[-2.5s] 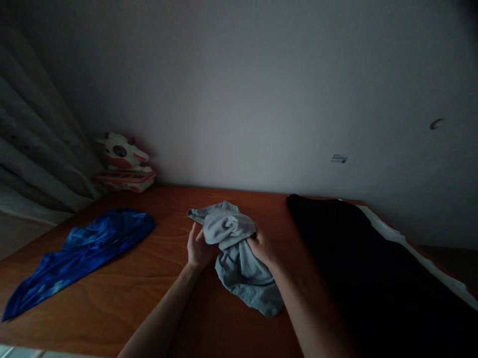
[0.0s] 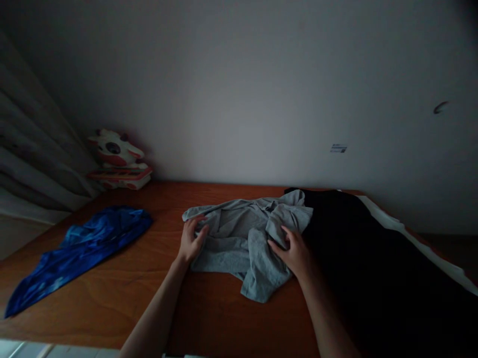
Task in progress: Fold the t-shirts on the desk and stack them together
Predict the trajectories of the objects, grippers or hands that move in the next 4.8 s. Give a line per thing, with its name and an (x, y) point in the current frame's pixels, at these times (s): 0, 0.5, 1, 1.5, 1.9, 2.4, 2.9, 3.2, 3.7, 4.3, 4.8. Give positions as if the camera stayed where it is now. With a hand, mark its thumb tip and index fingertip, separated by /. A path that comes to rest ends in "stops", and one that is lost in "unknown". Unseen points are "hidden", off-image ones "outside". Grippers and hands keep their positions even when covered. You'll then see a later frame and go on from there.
gray t-shirt: (248, 239) (247, 236) (247, 240) (246, 240) (247, 241) (243, 242) (237, 236) (218, 252) (234, 261) (236, 257) (239, 258)
left hand: (205, 225)/(203, 224) (156, 224)/(169, 237) (218, 237)/(218, 225) (199, 227)/(190, 235) (197, 243)/(188, 221) (191, 237)/(189, 221) (220, 239)/(214, 222) (218, 246)/(202, 238) (216, 255)/(214, 249) (171, 241)/(172, 243) (188, 242)/(183, 245)
right hand: (271, 241)/(280, 229) (319, 234)/(315, 235) (279, 238)/(290, 236) (289, 238)/(293, 233) (290, 239)/(294, 233) (276, 238)/(289, 233) (245, 250)/(262, 234) (250, 253)/(241, 240) (259, 237)/(263, 232) (298, 254)/(301, 258) (291, 252)/(300, 257)

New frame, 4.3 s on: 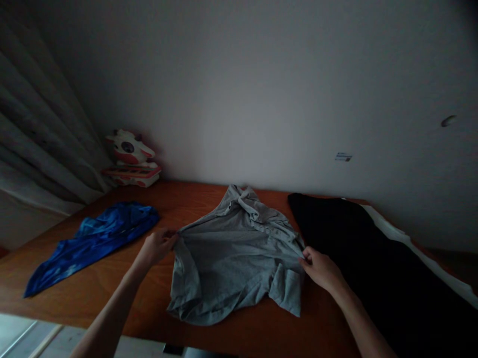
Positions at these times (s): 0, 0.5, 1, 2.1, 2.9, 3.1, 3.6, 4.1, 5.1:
gray t-shirt: (238, 257) (241, 258) (237, 261) (234, 259) (235, 280) (234, 281) (234, 285) (235, 286) (234, 280)
left hand: (177, 237)/(177, 239) (193, 240)/(188, 242) (165, 257)/(158, 266) (145, 232)/(143, 232) (203, 262)/(203, 245) (209, 237)/(208, 227) (216, 234)/(218, 225) (217, 213)/(214, 211) (225, 225)/(220, 213)
right hand: (299, 259)/(302, 262) (292, 256)/(300, 262) (323, 279)/(320, 266) unknown

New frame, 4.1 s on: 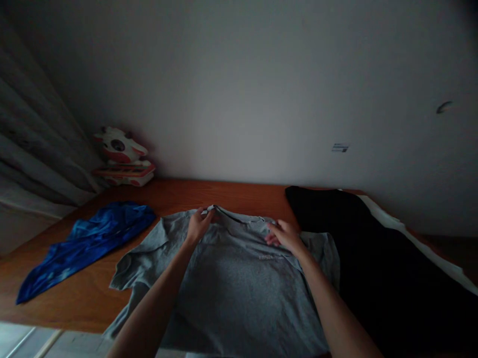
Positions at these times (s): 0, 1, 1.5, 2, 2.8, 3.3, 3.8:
gray t-shirt: (235, 280) (234, 275) (232, 273) (227, 266) (228, 262) stops
left hand: (214, 209)/(211, 208) (223, 221)/(217, 210) (223, 220)/(216, 207) (222, 216)/(215, 204) unknown
right hand: (267, 222)/(269, 225) (264, 223)/(263, 219) (251, 220)/(257, 210) (253, 216)/(255, 211) (333, 225)/(335, 221) (339, 245)/(346, 244) (353, 236)/(356, 227)

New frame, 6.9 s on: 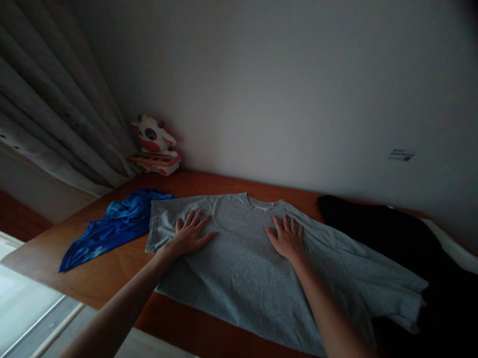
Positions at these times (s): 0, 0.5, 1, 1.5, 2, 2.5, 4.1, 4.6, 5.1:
gray t-shirt: (248, 259) (248, 238) (252, 232) (253, 231) (253, 231) (253, 217) (253, 269) (253, 267) (246, 260)
left hand: (214, 233)/(210, 216) (220, 216)/(215, 203) (218, 210)/(216, 202) (186, 241)/(187, 239) (179, 253)/(182, 247) unknown
right hand: (268, 228)/(275, 217) (267, 212)/(273, 203) (285, 225)/(284, 222) (352, 298)/(347, 294) (323, 280)/(324, 273) (340, 236)/(334, 237) outside/(369, 353) (335, 305)/(323, 290) (289, 280)/(286, 268)

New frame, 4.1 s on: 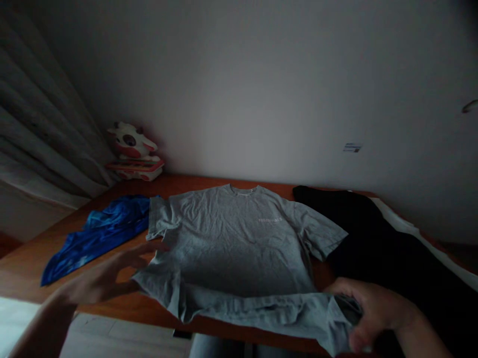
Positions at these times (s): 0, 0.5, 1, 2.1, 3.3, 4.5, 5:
right hand: (356, 341)/(325, 298) (303, 270)/(296, 262) (267, 257)/(265, 249) (234, 241)/(233, 241) (222, 216)/(222, 213) (228, 218)/(226, 216) (225, 220)/(226, 212)

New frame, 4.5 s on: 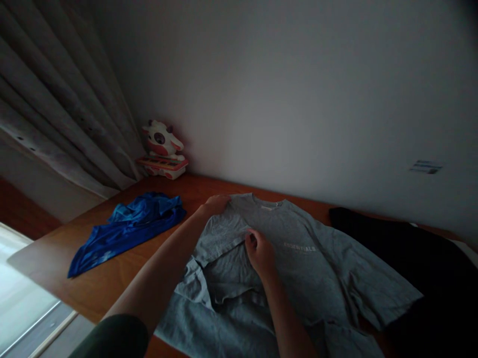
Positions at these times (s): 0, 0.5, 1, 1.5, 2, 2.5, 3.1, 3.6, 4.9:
left hand: (224, 204)/(231, 202) (225, 203)/(228, 201) (235, 214)/(228, 202) (241, 227)/(231, 211) (241, 229)/(232, 212) (234, 226)/(230, 212) (280, 319)/(281, 268) (292, 353)/(305, 303) (368, 356)/(364, 349)
right hand: (248, 236)/(246, 231) (245, 237)/(247, 227) (241, 239)/(242, 232) (251, 230)/(251, 228) (250, 252)/(252, 247) (410, 321)/(404, 325) (406, 265)/(407, 265) (393, 262)/(397, 264) (397, 278)/(390, 275)

